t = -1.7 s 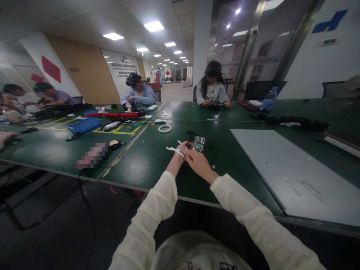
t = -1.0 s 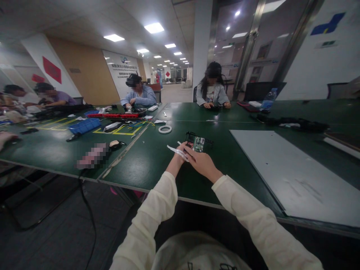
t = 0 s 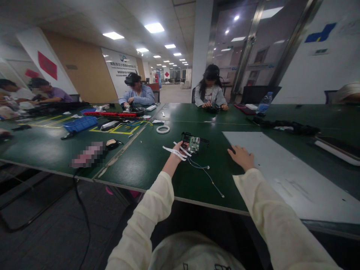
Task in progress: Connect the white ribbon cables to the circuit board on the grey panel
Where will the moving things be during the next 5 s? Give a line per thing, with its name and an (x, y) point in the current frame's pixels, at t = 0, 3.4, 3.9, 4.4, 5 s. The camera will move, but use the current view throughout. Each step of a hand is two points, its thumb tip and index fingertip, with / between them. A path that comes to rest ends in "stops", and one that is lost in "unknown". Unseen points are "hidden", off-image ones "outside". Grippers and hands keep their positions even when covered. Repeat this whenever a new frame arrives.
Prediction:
flat grey metal panel: (281, 173) (202, 159) stops
white ribbon strip: (182, 149) (183, 149) (185, 150) (186, 146) (188, 141)
right hand: (229, 150)/(231, 147) (212, 152)/(211, 145) (195, 157)/(200, 136) (197, 158)/(201, 137) (201, 153)/(209, 134)

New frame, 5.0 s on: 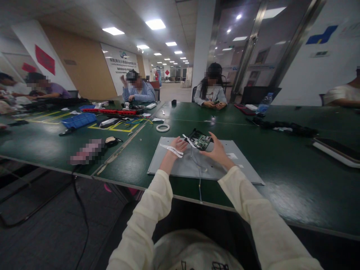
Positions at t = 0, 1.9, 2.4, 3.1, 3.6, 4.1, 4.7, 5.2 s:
green circuit board in black bracket: (200, 140) (196, 150) stops
right hand: (200, 152)/(210, 133) (203, 151)/(206, 150) (202, 152)/(206, 154) stops

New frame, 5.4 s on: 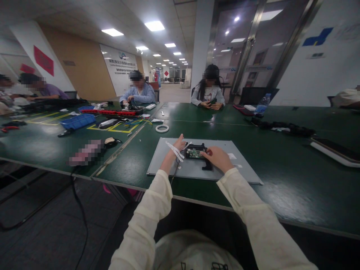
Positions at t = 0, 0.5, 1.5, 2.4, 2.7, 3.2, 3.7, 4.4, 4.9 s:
white ribbon strip: (187, 146) (186, 145) (187, 145) (187, 145) (188, 144) (187, 144) (187, 144) (195, 141) (199, 146)
left hand: (182, 134)/(184, 138) (184, 136)/(184, 135) (192, 154)/(191, 142) (183, 143)/(181, 149) (185, 148)/(181, 151) (184, 149)/(184, 150) (184, 148)/(183, 150) (191, 142)/(188, 144) (196, 148)/(192, 148)
right hand: (202, 152)/(208, 154) (199, 159)/(199, 146) (198, 160)/(198, 147) (198, 160)/(196, 151) (198, 160)/(196, 151) (199, 161)/(197, 151) (198, 161)/(196, 151) (198, 160)/(197, 151) (210, 142)/(207, 141)

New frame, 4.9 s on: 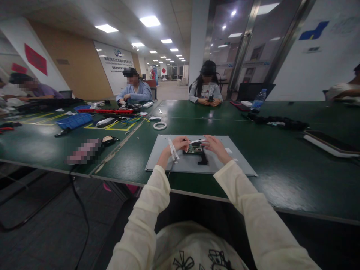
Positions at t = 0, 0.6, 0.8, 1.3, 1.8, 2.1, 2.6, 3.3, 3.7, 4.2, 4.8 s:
white ribbon strip: (196, 141) (194, 141) (193, 141) (194, 143) (193, 141) (204, 133) (205, 134) (196, 140) (201, 133) (194, 135) (203, 129)
left hand: (192, 143)/(188, 143) (188, 139)/(186, 140) (187, 139)/(185, 140) (188, 140)/(186, 140) (187, 139)/(186, 138) (189, 146)/(190, 143) (190, 153)/(191, 147) (183, 138)/(184, 140) (181, 137)/(182, 142) (182, 137)/(183, 143) (188, 141)/(190, 141)
right hand: (206, 137)/(203, 137) (202, 142)/(203, 142) (201, 143)/(202, 143) (203, 140)/(202, 139) (199, 144)/(198, 144) (204, 140)/(204, 137) (206, 140)/(205, 137) (201, 147)/(197, 143) (205, 143)/(202, 137) (199, 152)/(197, 138) (205, 145)/(206, 134)

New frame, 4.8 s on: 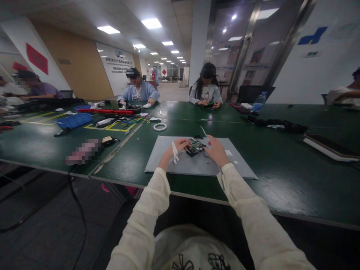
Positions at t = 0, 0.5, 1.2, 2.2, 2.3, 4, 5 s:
white ribbon strip: (204, 131) (212, 139) (199, 134) (206, 135) (207, 135) (209, 136) (214, 135)
right hand: (205, 147)/(206, 136) (213, 153)/(211, 141) (194, 148)/(196, 139) (201, 152)/(206, 137) (201, 151)/(207, 137) (201, 150)/(208, 138) (205, 148)/(213, 138)

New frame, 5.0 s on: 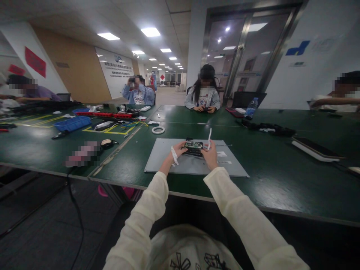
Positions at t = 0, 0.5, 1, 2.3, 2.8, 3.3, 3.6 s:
green circuit board in black bracket: (194, 147) (193, 146) (193, 146) (192, 152) (191, 152) stops
white ribbon strip: (210, 137) (211, 136) (209, 134) (207, 132) (199, 137) (198, 139) (192, 148)
right hand: (201, 150)/(209, 140) (200, 146)/(209, 139) (200, 148)/(207, 139) (205, 150)/(208, 136) (200, 153)/(200, 140) (202, 145)/(200, 143) (195, 150)/(193, 150)

